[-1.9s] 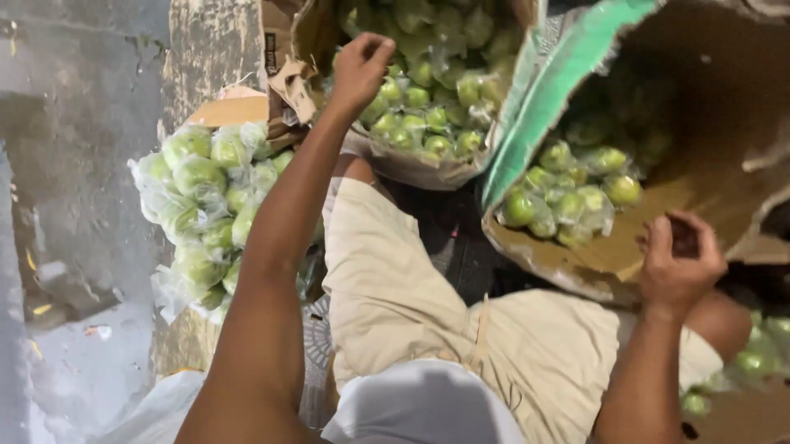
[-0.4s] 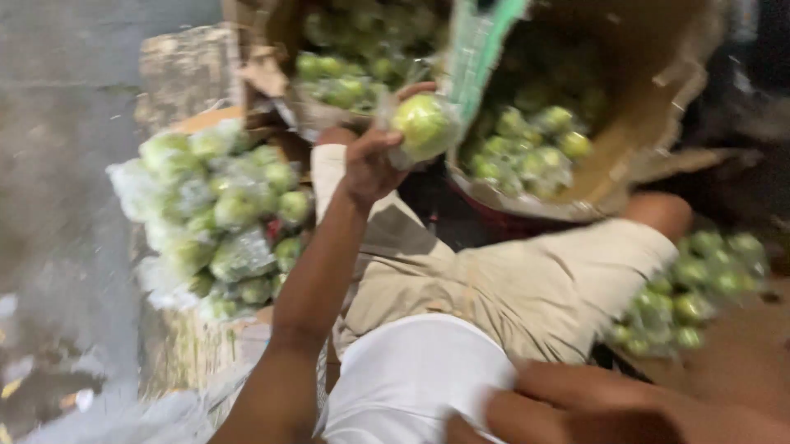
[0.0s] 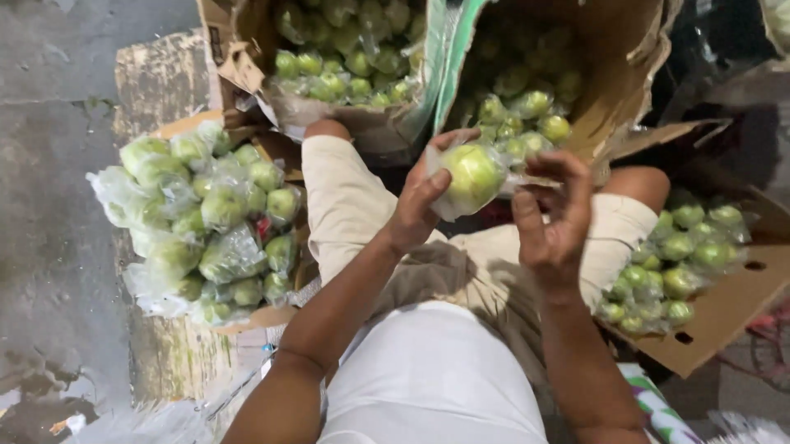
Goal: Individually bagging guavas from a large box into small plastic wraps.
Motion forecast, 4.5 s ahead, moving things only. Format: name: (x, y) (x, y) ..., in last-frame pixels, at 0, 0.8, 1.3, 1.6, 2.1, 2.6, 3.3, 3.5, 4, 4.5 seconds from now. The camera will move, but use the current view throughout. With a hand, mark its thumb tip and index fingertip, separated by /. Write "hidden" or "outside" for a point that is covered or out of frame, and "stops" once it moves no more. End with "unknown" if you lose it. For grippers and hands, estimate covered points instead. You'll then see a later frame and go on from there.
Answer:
yellow-green guava in plastic wrap: (469, 175) (510, 202) (508, 204) (509, 205) (512, 202) (559, 244) (626, 283) (642, 273) hidden hidden
left hand: (444, 179)/(466, 133) (485, 190)/(506, 150) (497, 213)/(510, 166) (487, 200)/(513, 166) (490, 199)/(516, 167) (550, 239)/(551, 189) (470, 236)/(480, 205) (447, 223)/(455, 196) (445, 175)/(449, 175) (318, 77)/(316, 76)
right hand: (516, 192)/(543, 152) (559, 211)/(528, 171) (512, 222)/(518, 183) (518, 217)/(520, 183) (519, 218)/(520, 174) (561, 267)/(564, 219) (634, 276)/(634, 300) (659, 272)/(643, 268) (583, 108)/(587, 92) (511, 120)/(520, 111)

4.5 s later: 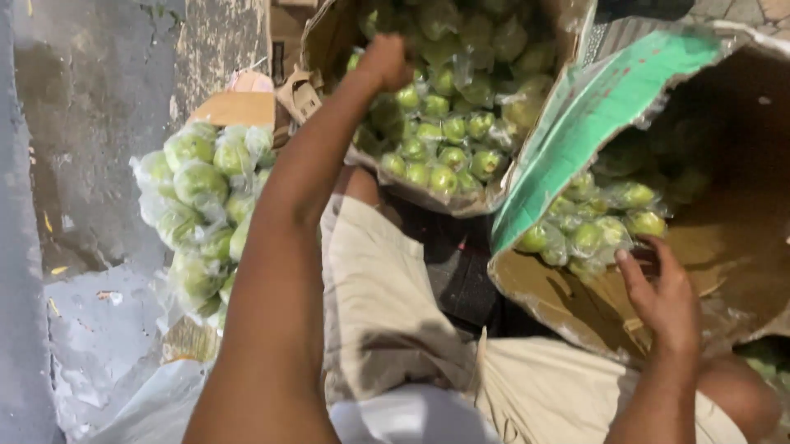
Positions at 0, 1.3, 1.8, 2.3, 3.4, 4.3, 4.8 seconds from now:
green guava in plastic wrap: hidden (594, 429) outside outside (620, 413) hidden hidden
left hand: (402, 70)/(401, 66) (569, 371)/(618, 383) outside/(604, 391) outside (488, 377)/(497, 342) (506, 184)/(508, 184) (450, 19)/(437, 29)
right hand: (622, 257)/(639, 241) outside outside outside (640, 431)/(638, 420) (753, 340)/(770, 336) (683, 297)/(705, 286)

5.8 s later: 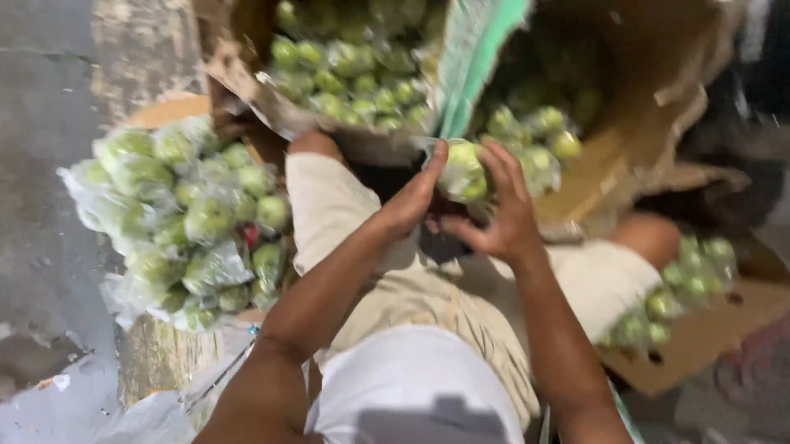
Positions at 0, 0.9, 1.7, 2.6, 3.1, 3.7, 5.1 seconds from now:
pale green guava in plastic wrap: (462, 170) (502, 272) (530, 309) (620, 297) hidden hidden hidden
left hand: (444, 145)/(464, 176) (504, 299)/(502, 240) (508, 328)/(516, 278) (470, 265)/(475, 230) (401, 148)/(399, 156) (347, 94)/(351, 70) (477, 237)/(481, 260)
right hand: (435, 223)/(480, 151) (535, 289)/(547, 246) (499, 336)/(550, 287) (631, 297)/(621, 299) (660, 202)/(676, 192) (655, 186)/(657, 175) (480, 303)/(494, 251)

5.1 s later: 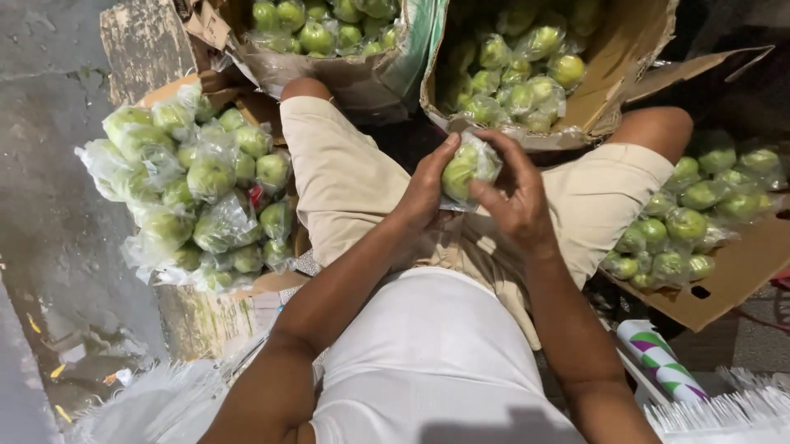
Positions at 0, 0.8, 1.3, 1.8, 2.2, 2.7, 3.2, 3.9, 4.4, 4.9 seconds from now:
green guava in plastic wrap: (468, 171) (537, 206) (604, 241) hidden hidden hidden hidden hidden hidden hidden
round green guava in plastic wrap: (264, 15) (264, 15) (264, 15) (264, 15) (264, 15) (293, 21) (321, 26) (496, 189) (510, 225) (490, 225)
left hand: (456, 128)/(468, 159) (499, 190)/(518, 161) (446, 180)/(451, 167) (425, 138)/(430, 128) (368, 67)/(364, 80) (292, 59)/(288, 56) (294, 7)/(312, 8) (484, 201)/(492, 150) (513, 244)/(522, 188) (494, 229)/(504, 173)
right hand: (464, 185)/(472, 133) (554, 230)/(573, 192) (628, 237)/(614, 239) (757, 151)/(746, 132) (670, 89)/(666, 91) (668, 75)/(665, 87) (647, 61)/(649, 62) (483, 222)/(520, 169) (529, 210)/(522, 192) (510, 205)/(504, 190)

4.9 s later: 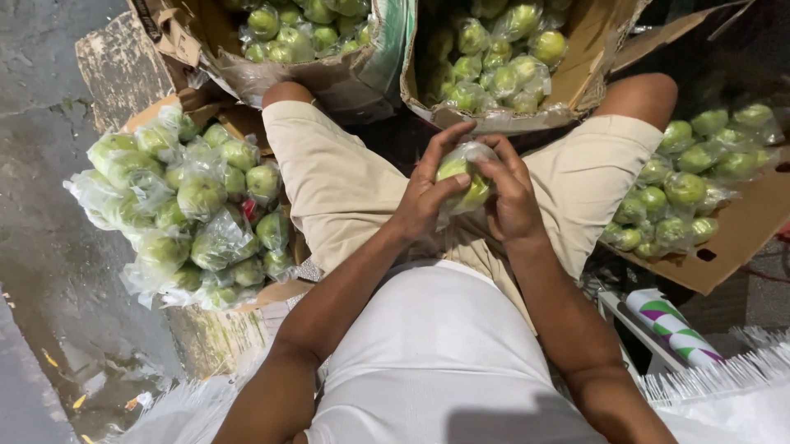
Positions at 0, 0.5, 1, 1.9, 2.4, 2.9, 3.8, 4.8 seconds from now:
round green guava in plastic wrap: (464, 179) (477, 177) (580, 209) hidden hidden hidden hidden hidden
large blemished guava in plastic wrap: hidden hidden hidden hidden hidden hidden (317, 47) (431, 228)
left hand: (466, 180)/(472, 122) (469, 177)/(471, 117) (495, 211)/(500, 137) (414, 165)/(417, 136) (322, 23)/(324, 20) (330, 33)/(329, 29) (306, 61)/(310, 32) (388, 191)/(456, 180)
right hand: (483, 158)/(477, 144) (493, 156)/(477, 139) (571, 210)/(583, 180) (696, 202)/(693, 183) (649, 14)/(650, 5) outside/(631, 2) (605, 10)/(603, 13) (435, 306)/(458, 201)

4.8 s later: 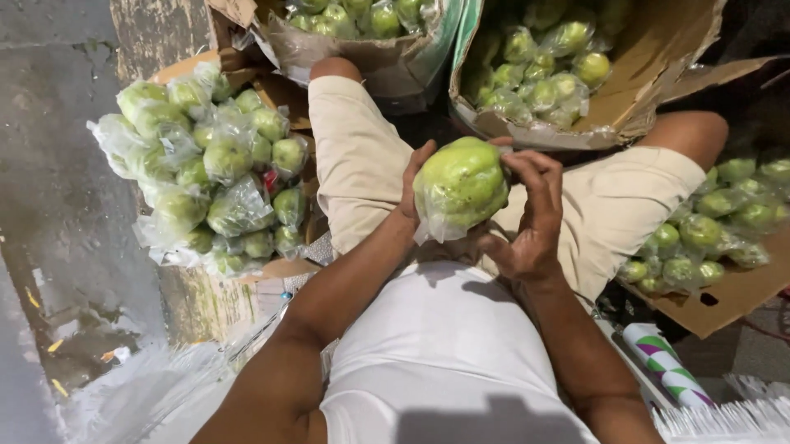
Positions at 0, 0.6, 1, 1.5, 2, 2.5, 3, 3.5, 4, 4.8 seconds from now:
large blemished guava in plastic wrap: (460, 185) (498, 165) (511, 166) (527, 178) (512, 170) (511, 174) (505, 175) stops
left hand: (416, 146)/(485, 148) (468, 139)/(474, 142) (529, 207)/(487, 142) (538, 227)/(517, 124) (532, 206)/(500, 133) (519, 199)/(509, 152) (516, 207)/(510, 147) (509, 210)/(507, 149) stops
right hand: (466, 253)/(503, 152) (585, 175)/(527, 124) (540, 188)/(533, 125) (578, 172)/(535, 152) (548, 184)/(524, 156) (508, 197)/(526, 142) (516, 183)/(514, 145) (511, 187)/(517, 145) (530, 171)/(514, 142) (496, 190)/(514, 144)

